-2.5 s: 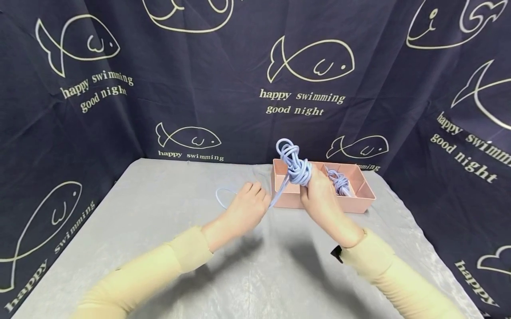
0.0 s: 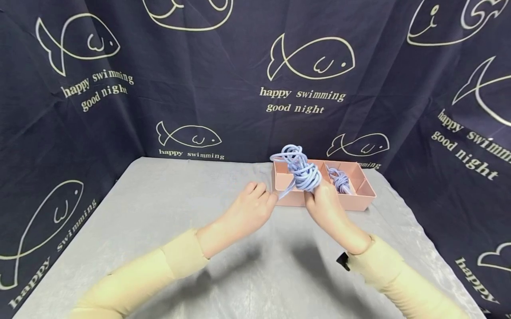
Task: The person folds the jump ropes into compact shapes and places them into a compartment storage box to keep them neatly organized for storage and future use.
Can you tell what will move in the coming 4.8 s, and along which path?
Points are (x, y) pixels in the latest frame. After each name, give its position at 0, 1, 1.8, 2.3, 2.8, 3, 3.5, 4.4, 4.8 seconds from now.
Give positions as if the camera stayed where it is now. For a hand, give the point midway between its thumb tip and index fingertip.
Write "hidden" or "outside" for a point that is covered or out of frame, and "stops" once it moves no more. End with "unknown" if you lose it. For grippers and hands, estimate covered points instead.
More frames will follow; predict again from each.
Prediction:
light blue jump rope: (303, 174) (281, 210) (284, 210) (291, 201) (291, 201) (290, 201) (288, 200) (286, 206) (286, 206)
left hand: (276, 198) (280, 200) (281, 197) (277, 202) (273, 196) (273, 193) (274, 187) (276, 199) (273, 196)
right hand: (311, 180) (302, 201) (303, 204) (308, 200) (309, 202) (307, 203) (300, 203) (292, 217) (293, 213)

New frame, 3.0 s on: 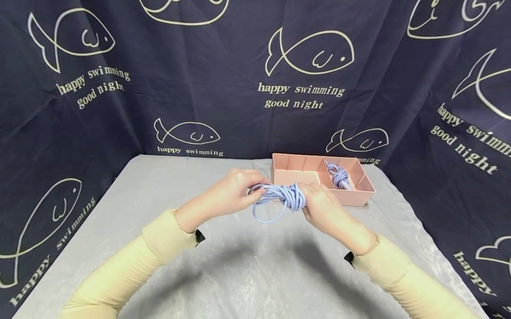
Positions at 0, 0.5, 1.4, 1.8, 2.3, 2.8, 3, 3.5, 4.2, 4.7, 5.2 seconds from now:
light blue jump rope: (289, 198) (287, 196) (285, 202) (285, 202) (285, 201) (285, 200) (290, 191) (301, 173) (307, 157) (303, 162) (297, 171)
left hand: (271, 190) (273, 184) (275, 196) (272, 193) (267, 181) (263, 174) (269, 179) (262, 171) (239, 164) (230, 174) (229, 179)
right hand: (306, 199) (299, 199) (291, 213) (292, 210) (295, 200) (302, 200) (305, 196) (318, 181) (323, 167) (319, 168) (314, 176)

